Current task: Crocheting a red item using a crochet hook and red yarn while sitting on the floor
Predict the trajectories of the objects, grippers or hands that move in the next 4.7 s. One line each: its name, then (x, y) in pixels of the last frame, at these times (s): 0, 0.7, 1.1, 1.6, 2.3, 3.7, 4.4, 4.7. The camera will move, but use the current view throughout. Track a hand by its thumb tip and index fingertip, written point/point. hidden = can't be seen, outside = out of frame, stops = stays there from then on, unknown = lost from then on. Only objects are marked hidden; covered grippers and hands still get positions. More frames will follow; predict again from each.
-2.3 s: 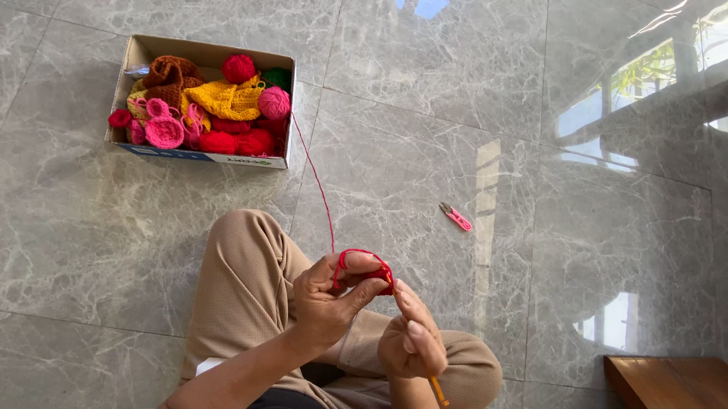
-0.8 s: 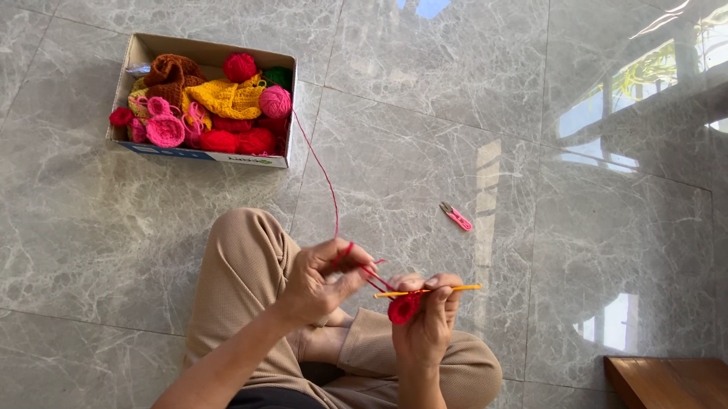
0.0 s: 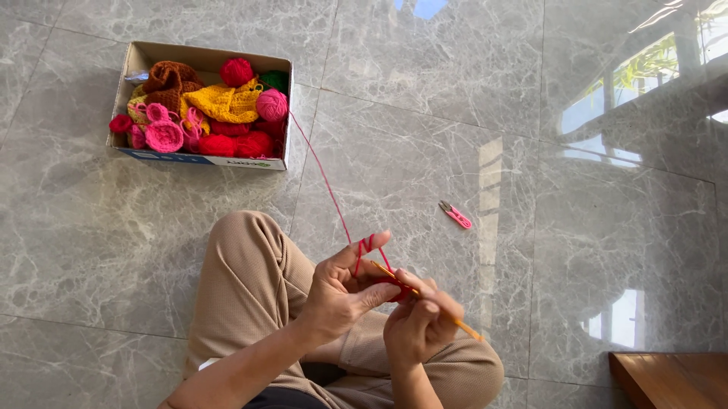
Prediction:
orange crochet hook: (428, 301) (408, 293) (442, 311) (430, 304) (430, 313) (421, 277) (430, 290) (413, 288)
small red crochet piece with yarn: (398, 291) (384, 295) (373, 291) (381, 301) (363, 293) (379, 291) (361, 295) (376, 288)
left hand: (393, 296)/(386, 232) (376, 292)/(382, 244) (368, 293)/(374, 249) (380, 300)/(377, 237) (360, 292)/(353, 209) (377, 290)/(370, 231) (360, 292)/(384, 248) (384, 301)/(372, 237)
right hand: (431, 310)/(427, 295) (407, 300)/(412, 290) (442, 315)/(439, 306) (440, 317)/(434, 301) (433, 323)/(430, 310) (441, 279)/(430, 273) (454, 294)/(438, 286) (416, 299)/(410, 284)

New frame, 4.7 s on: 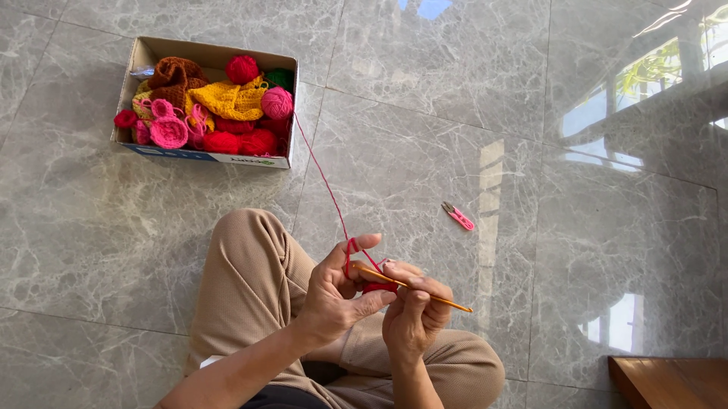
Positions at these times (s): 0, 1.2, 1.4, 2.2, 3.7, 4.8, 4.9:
orange crochet hook: (417, 290) (437, 279) (433, 278) (429, 283) (411, 273) (421, 270) (428, 277)
small red crochet piece with yarn: (380, 289) (355, 260) (360, 266) (359, 271) (394, 293) (372, 268) (368, 267)
left hand: (388, 303)/(377, 238) (363, 269)/(359, 233) (366, 272)/(367, 238) (367, 276)/(367, 242) (352, 246)/(342, 223) (382, 278)/(373, 245) (380, 278)/(373, 255)
right hand: (420, 301)/(414, 286) (444, 282)/(442, 274) (442, 282)/(435, 272) (433, 285)/(429, 277) (427, 270)/(417, 268) (428, 274)/(424, 265) (432, 278)/(428, 271)

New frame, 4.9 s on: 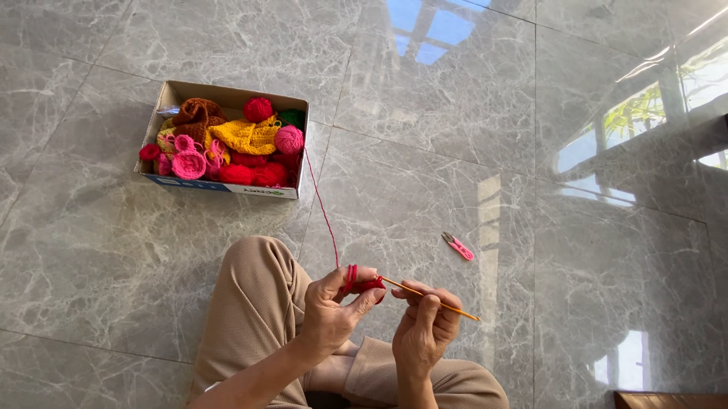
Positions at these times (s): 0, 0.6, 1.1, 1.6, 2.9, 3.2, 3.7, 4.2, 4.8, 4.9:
orange crochet hook: (429, 299) (435, 309) (432, 310) (433, 311) (412, 291) (397, 293) (411, 298) (413, 304) (415, 297) (413, 305)
small red crochet piece with yarn: (371, 289) (368, 299) (366, 301) (366, 299) (371, 306) (376, 296) (397, 318) (399, 326) (386, 300) (382, 298)
left hand: (383, 299)/(376, 277) (368, 290)/(373, 277) (368, 290)/(372, 279) (367, 286)/(377, 282) (371, 294)/(382, 285) (386, 314)/(377, 254) (350, 267)/(349, 244) (353, 262)/(344, 264) (386, 310)/(364, 239) (384, 310)/(363, 245)
right hand: (433, 300)/(429, 292) (439, 311)/(434, 305) (428, 309)/(429, 305) (431, 310)/(431, 305) (426, 292)/(417, 287) (412, 299)/(404, 292) (428, 294)/(417, 292) (429, 299)/(421, 296) (422, 301)/(416, 296) (407, 304)/(413, 298)

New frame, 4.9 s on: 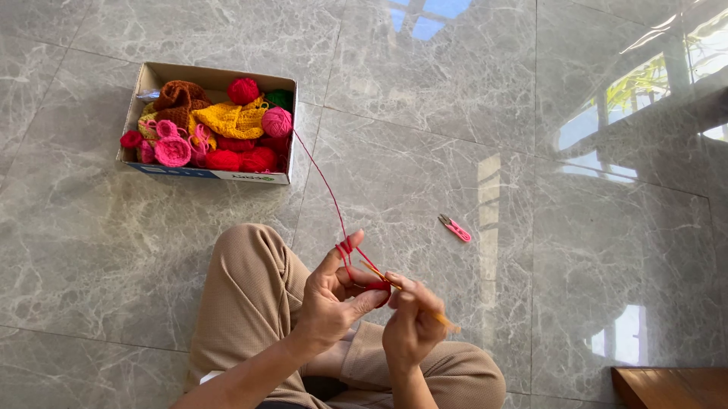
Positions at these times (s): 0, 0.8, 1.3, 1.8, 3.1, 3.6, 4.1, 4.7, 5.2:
orange crochet hook: (409, 295) (431, 296) (438, 296) (443, 306) (444, 316) (410, 316) (421, 310) (422, 322) (442, 328)
small red crochet piece with yarn: (378, 289) (380, 303) (376, 301) (379, 302) (388, 291) (391, 298) (395, 321) (383, 303) (373, 301)
left hand: (380, 301)/(359, 235) (379, 315)/(381, 266) (376, 307)/(383, 289) (379, 310)/(376, 293) (390, 303)/(373, 249) (394, 307)/(348, 225) (372, 291)/(339, 299) (376, 314)/(380, 269) (366, 306)/(362, 289)
right hand: (404, 294)/(410, 288) (445, 298)/(431, 290) (446, 302)/(435, 291) (444, 315)/(438, 301) (433, 315)/(443, 310) (398, 314)/(404, 314) (429, 318)/(423, 308) (412, 326)/(415, 316) (436, 321)/(436, 319)

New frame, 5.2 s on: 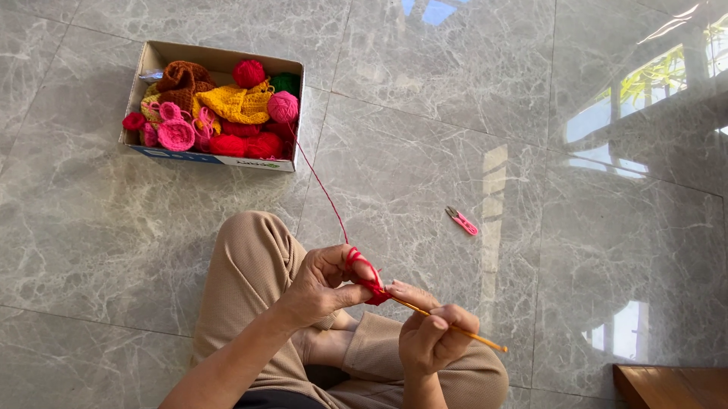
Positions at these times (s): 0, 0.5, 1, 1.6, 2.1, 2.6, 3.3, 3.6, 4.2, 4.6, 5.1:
orange crochet hook: (446, 322) (418, 307) (408, 297) (445, 308) (406, 303) (419, 302) (416, 291) (408, 308) (437, 323) (435, 316) (424, 293)
small red crochet piece with yarn: (377, 293) (387, 293) (382, 298) (367, 292) (387, 299) (391, 304) (392, 300) (387, 300) (365, 297) (352, 287) (378, 285)
left hand: (369, 298)/(365, 281) (391, 303)/(349, 216) (376, 300)/(360, 218) (363, 294)/(367, 220) (388, 302)/(373, 229) (389, 310)/(375, 225) (385, 302)/(359, 216) (392, 305)/(359, 222) (359, 298)/(375, 225) (350, 285)/(377, 244) (379, 293)/(384, 247)
right hand: (440, 314)/(440, 312) (412, 306)/(420, 305) (405, 302)/(408, 296) (447, 313)/(444, 304) (396, 298)/(400, 296) (414, 304)/(414, 295) (421, 299)/(416, 291) (399, 311)/(403, 305) (431, 329)/(430, 315) (438, 325)/(435, 312) (433, 303)/(421, 287)

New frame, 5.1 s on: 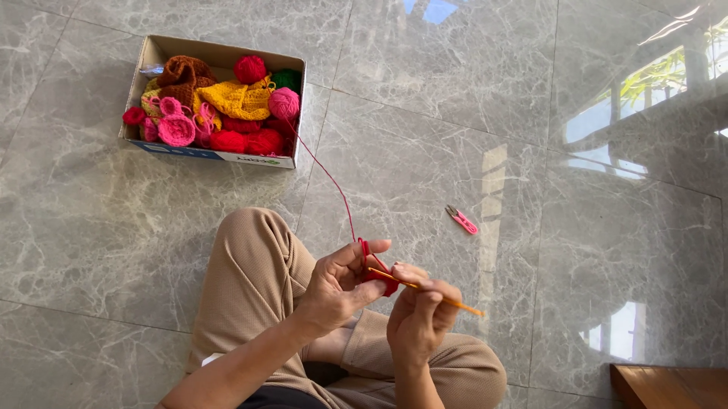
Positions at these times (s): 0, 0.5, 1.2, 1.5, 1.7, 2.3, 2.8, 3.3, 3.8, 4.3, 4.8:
orange crochet hook: (427, 292) (424, 299) (433, 291) (441, 290) (440, 291) (451, 296) (458, 307) (432, 344) (413, 304) (413, 312) (427, 307)
small red crochet piece with yarn: (381, 283) (380, 285) (387, 290) (381, 297) (376, 299) (385, 303) (394, 297) (393, 286) (391, 288) stops
left hand: (382, 291)/(387, 245) (383, 296)/(384, 247) (381, 301)/(379, 278) (376, 306)/(365, 284) (367, 305)/(359, 285) (376, 313)/(380, 292) (389, 303)/(386, 286) (391, 292)/(383, 279) (390, 295)/(384, 250) (390, 298)/(380, 255) (386, 299)/(371, 220)
right hand: (436, 301)/(424, 286) (420, 301)/(420, 294) (452, 296)/(437, 285) (456, 294)/(440, 284) (454, 291)/(440, 283) (464, 300)/(446, 293) (466, 317)/(453, 300) (419, 341)/(428, 332) (409, 307)/(414, 305) (411, 318)/(411, 313) (430, 314)/(429, 304)

